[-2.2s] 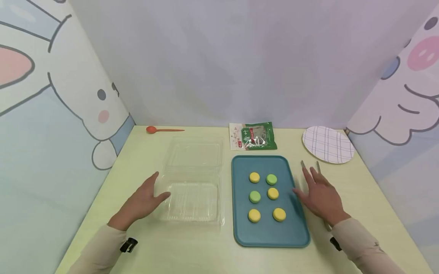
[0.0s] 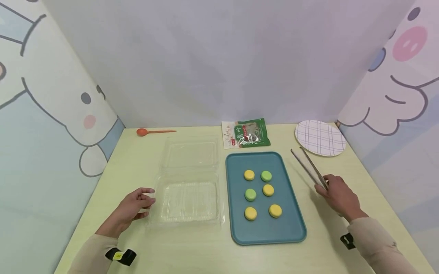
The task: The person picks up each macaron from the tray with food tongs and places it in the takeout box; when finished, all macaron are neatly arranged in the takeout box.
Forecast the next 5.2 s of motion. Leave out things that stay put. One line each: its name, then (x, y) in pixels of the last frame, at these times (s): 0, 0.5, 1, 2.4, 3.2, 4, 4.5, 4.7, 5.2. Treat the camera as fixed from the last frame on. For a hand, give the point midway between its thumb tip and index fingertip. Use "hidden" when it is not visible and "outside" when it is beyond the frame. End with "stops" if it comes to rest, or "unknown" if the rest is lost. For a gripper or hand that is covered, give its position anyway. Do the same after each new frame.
metal food tongs: (316, 175) (314, 174) (310, 180) (296, 186) (287, 181) (259, 178) (248, 175) (244, 176) (234, 178)
green macaron: (266, 176) (266, 176) (266, 176) (266, 175) (255, 168) (228, 174) (217, 173) (214, 175) (207, 179)
right hand: (325, 185) (325, 185) (323, 191) (310, 194) (298, 188) (271, 184) (259, 181) (256, 181) (246, 181)

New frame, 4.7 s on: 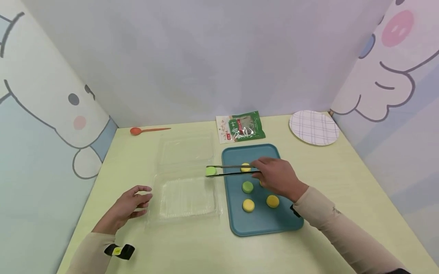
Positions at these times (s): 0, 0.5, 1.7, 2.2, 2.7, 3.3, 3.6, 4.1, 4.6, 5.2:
metal food tongs: (241, 170) (231, 172) (224, 172) (230, 171) (238, 172) (252, 173) (260, 175) (269, 178) (273, 176) (273, 174)
green macaron: (211, 171) (204, 175) (203, 180) stops
right hand: (253, 174) (243, 175) (232, 170) (240, 174) (248, 176) (263, 179) (272, 181) (282, 185) (286, 184) (287, 181)

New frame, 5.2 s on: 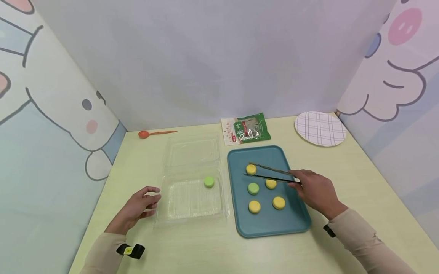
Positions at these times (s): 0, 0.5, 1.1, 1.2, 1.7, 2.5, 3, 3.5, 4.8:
metal food tongs: (278, 175) (277, 174) (277, 174) (277, 174) (277, 173) (265, 169) (253, 174) (247, 181) (239, 192)
yellow macaron: (251, 169) (251, 169) (251, 169) (251, 169) (251, 168) (236, 164) (223, 172) (218, 181) (213, 201)
right hand: (293, 182) (291, 181) (290, 181) (290, 180) (289, 180) (277, 176) (266, 179) (260, 185) (252, 195)

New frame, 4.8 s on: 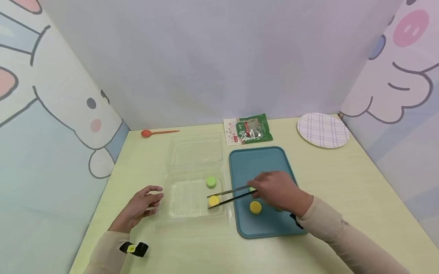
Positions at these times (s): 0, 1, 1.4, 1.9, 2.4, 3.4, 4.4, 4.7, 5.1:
metal food tongs: (240, 193) (235, 198) (235, 197) (236, 196) (237, 191) (250, 187) (273, 188) (279, 189) (286, 191)
right hand: (252, 196) (248, 202) (247, 202) (247, 202) (243, 196) (259, 193) (285, 197) (293, 196) (298, 198)

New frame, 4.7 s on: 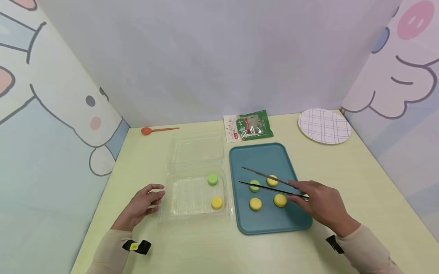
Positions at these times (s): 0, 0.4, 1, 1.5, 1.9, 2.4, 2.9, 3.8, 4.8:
metal food tongs: (279, 186) (286, 188) (300, 193) (306, 196) (306, 196) (306, 194) (299, 189) (278, 182) (255, 182)
yellow macaron: (272, 180) (272, 180) (272, 180) (272, 180) (273, 181) (271, 179) (265, 174) (243, 170) (221, 175)
right hand: (293, 194) (298, 196) (312, 204) (321, 207) (323, 208) (322, 205) (316, 200) (292, 191) (266, 189)

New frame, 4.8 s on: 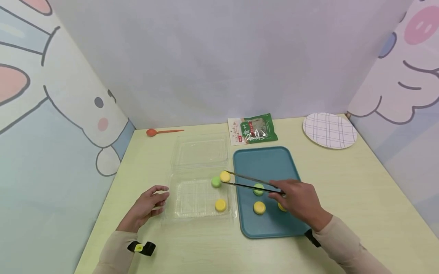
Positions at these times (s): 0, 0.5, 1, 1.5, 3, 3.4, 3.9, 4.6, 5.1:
metal food tongs: (259, 184) (246, 185) (237, 184) (231, 183) (234, 181) (243, 180) (258, 184) (276, 190) (285, 195)
yellow macaron: (225, 177) (213, 180) (205, 181) (201, 180) stops
right hand: (271, 192) (256, 193) (245, 190) (236, 188) (239, 187) (249, 187) (265, 191) (285, 198) (297, 204)

